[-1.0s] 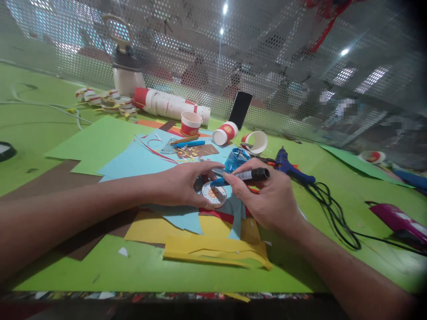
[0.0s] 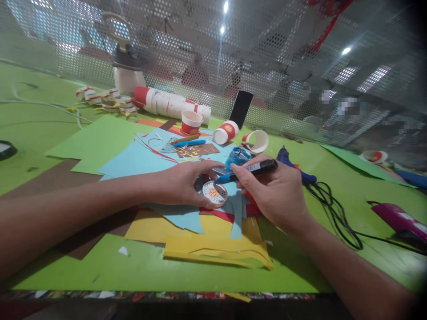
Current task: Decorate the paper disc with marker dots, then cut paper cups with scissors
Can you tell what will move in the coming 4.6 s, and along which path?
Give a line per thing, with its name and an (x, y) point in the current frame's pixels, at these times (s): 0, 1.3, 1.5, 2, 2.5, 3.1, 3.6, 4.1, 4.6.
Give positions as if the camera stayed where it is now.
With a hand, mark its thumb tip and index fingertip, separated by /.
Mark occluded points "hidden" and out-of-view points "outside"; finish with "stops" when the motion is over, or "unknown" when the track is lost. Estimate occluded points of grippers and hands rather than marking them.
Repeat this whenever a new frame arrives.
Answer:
black marker with blue tip: (246, 172) (245, 176) (265, 167) (250, 172) (245, 174) (245, 174) (251, 171) (247, 174) (243, 175)
right hand: (234, 167)/(241, 177) (231, 172)/(240, 182) (247, 160)/(257, 175) (238, 165)/(243, 174) (232, 168)/(237, 177) (233, 166)/(239, 181) (240, 162)/(244, 177) (234, 167)/(238, 177) (231, 169)/(236, 179)

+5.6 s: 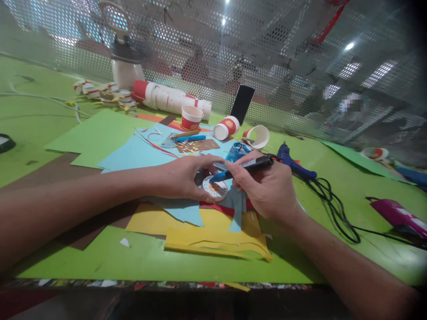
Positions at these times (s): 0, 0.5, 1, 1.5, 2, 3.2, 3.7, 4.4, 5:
black marker with blue tip: (242, 170) (253, 163) (244, 169) (242, 170) (242, 172) (245, 169) (244, 170) (260, 161) (289, 140)
right hand: (229, 163)/(237, 175) (240, 155)/(243, 168) (232, 163)/(237, 171) (228, 167)/(238, 177) (227, 169)/(233, 177) (232, 163)/(238, 173) (230, 165)/(236, 174) (246, 153)/(254, 166) (286, 125)/(288, 133)

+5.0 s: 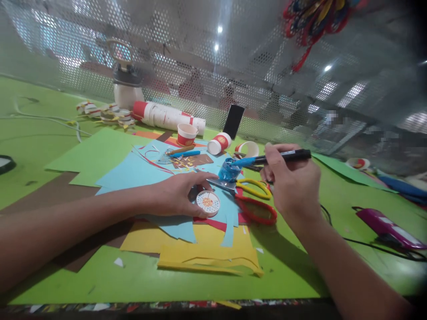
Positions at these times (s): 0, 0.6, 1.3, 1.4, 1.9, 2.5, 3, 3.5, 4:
black marker with blue tip: (271, 159) (256, 157) (254, 156) (263, 154) (254, 164) (236, 176) (235, 179) (233, 180) (232, 181)
right hand: (266, 146)/(270, 152) (258, 148)/(254, 156) (255, 145)/(253, 157) (267, 140)/(261, 153) (260, 147)/(254, 160) (230, 173)/(234, 180) (226, 176)/(229, 179) (225, 177)/(227, 181) (222, 179)/(227, 186)

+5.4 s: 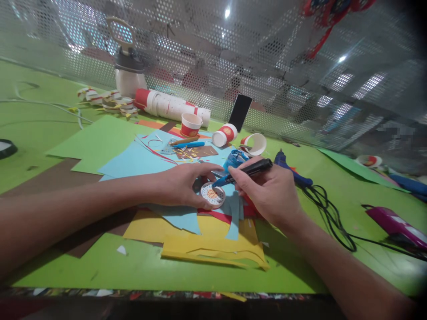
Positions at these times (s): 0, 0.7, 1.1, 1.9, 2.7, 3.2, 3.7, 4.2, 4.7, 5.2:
black marker with blue tip: (242, 173) (241, 175) (261, 165) (241, 175) (251, 169) (241, 176) (238, 178) (238, 177) (255, 168) (243, 173)
right hand: (231, 170)/(238, 180) (228, 172)/(237, 183) (243, 160)/(248, 177) (230, 171)/(237, 180) (239, 162)/(247, 183) (230, 170)/(236, 182) (225, 175)/(231, 182) (225, 175)/(232, 182) (245, 159)/(248, 173) (233, 169)/(236, 179)

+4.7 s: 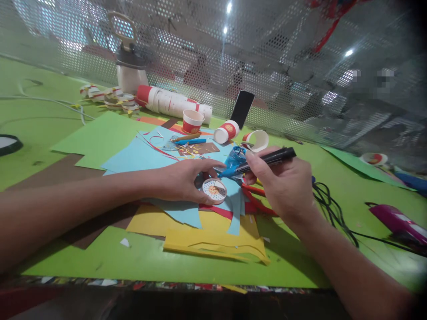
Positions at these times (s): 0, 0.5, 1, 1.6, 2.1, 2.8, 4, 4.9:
black marker with blue tip: (258, 164) (245, 169) (243, 170) (241, 170) (242, 170) (248, 168) (243, 170) (264, 162)
right hand: (248, 154)/(251, 168) (235, 164)/(238, 175) (232, 166)/(236, 174) (229, 165)/(238, 180) (228, 165)/(234, 176) (236, 161)/(242, 174) (230, 163)/(243, 184) (253, 151)/(252, 162)

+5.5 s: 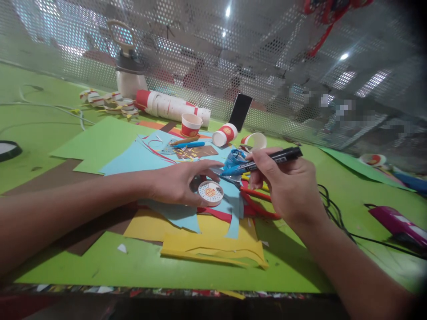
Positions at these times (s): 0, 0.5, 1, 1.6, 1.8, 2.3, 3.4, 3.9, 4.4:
black marker with blue tip: (262, 163) (286, 142) (266, 146) (248, 149) (249, 148) (286, 137) (240, 171) (238, 172) (237, 172)
right hand: (253, 151)/(249, 161) (287, 128)/(280, 135) (260, 140)/(259, 153) (239, 150)/(244, 158) (241, 151)/(245, 160) (288, 126)/(283, 142) (233, 167)/(232, 173) (228, 170)/(227, 176) (227, 171)/(227, 176)

